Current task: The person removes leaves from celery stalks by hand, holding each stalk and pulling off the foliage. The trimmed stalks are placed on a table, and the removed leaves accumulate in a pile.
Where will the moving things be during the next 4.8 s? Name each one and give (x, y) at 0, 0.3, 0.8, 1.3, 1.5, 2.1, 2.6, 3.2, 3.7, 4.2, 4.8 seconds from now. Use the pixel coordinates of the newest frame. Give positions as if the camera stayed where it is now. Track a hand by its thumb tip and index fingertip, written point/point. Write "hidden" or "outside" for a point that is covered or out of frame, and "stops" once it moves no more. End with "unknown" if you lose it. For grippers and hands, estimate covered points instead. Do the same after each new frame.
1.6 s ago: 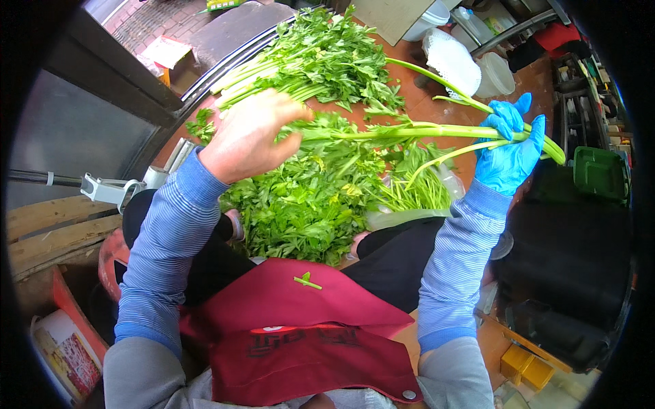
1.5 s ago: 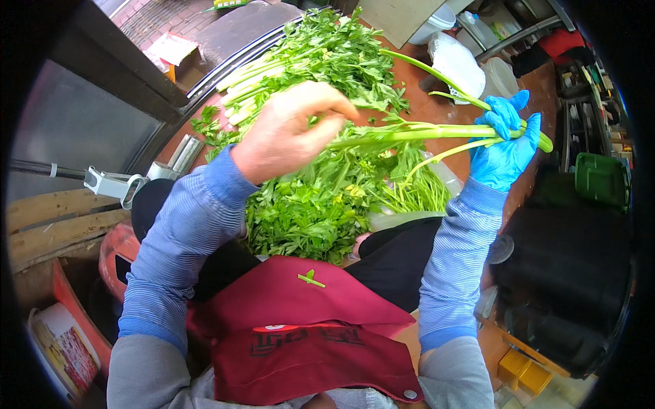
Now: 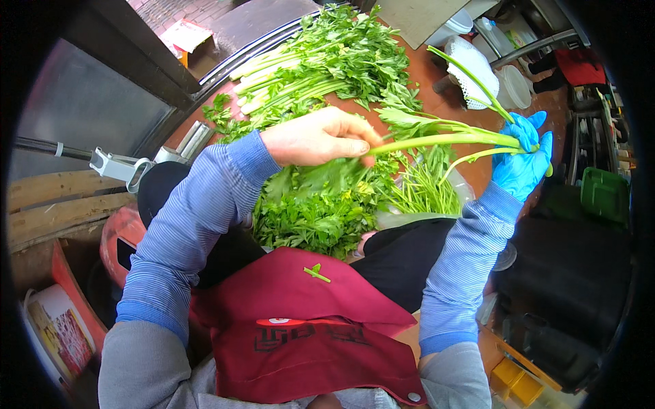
celery stalk with long thin stems: (466, 139) (459, 157) (450, 171) (454, 154) (455, 183) (459, 147) (466, 144) (477, 155) (458, 156) (433, 140) (457, 155)
left hand: (366, 151)/(377, 155) (364, 192)/(367, 205) (360, 195)/(368, 197) (354, 171)/(360, 176) (352, 235)/(359, 226) (271, 96)/(284, 96) (344, 116)/(359, 92) (346, 152)/(347, 153) (377, 140)/(382, 122) (356, 94)/(360, 106) (319, 139)/(322, 131)
right hand: (551, 133)/(543, 114) (555, 137)/(546, 119) (556, 136)/(547, 120) (552, 132)/(541, 114) (548, 126)/(534, 110) (553, 133)/(545, 127) (559, 158)/(552, 141) (555, 157)/(548, 142) (540, 124)/(527, 110) (505, 97)/(487, 87) (547, 129)/(537, 118)

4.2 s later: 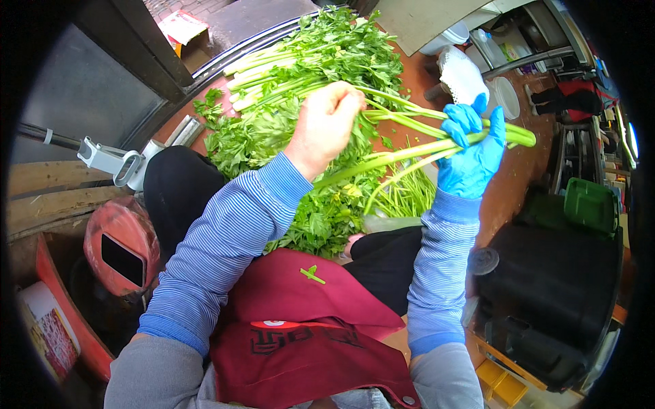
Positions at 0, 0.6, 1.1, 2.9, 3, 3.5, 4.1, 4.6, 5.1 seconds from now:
celery stalk with long thin stems: (430, 148) (448, 162) (437, 160) (458, 185) (458, 186) (462, 169) (409, 117) (349, 110) (396, 185)
left hand: (358, 99)/(360, 111) (317, 140)/(319, 133) (393, 151)/(384, 132) (380, 182)/(376, 188) (375, 180)/(372, 186) (346, 160)/(356, 129) (405, 93)/(415, 97) (327, 76)/(330, 81) (418, 191)/(409, 201)
right hand: (500, 111)/(484, 101) (537, 143)/(528, 132) (515, 134)/(506, 123) (541, 160)/(532, 150) (540, 160)/(530, 149) (543, 160)/(531, 140) (473, 118)/(453, 108) (427, 220)/(431, 212) (437, 218)/(447, 225)

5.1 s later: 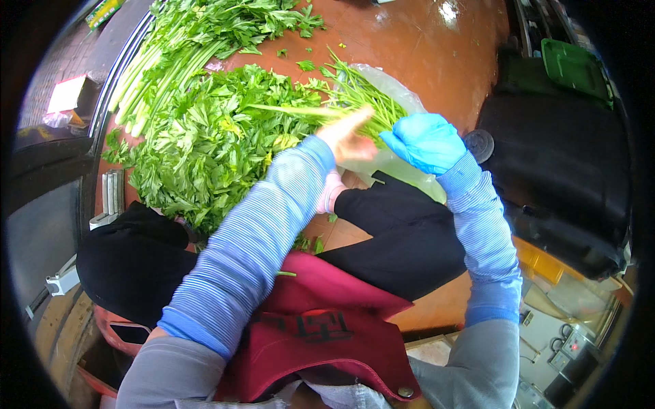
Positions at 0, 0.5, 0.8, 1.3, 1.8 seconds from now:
leafy celery stalk: hidden hidden (151, 81) (145, 66) (163, 58)
left hand: (357, 107)/(354, 122) (123, 51)/(129, 56) (91, 138)/(90, 139) (121, 107)/(118, 104) (139, 118)/(134, 114)
right hand: (391, 135)/(409, 139) (378, 127)/(376, 108) (286, 118)/(268, 88) (245, 87)/(228, 62) (255, 77)/(239, 52)

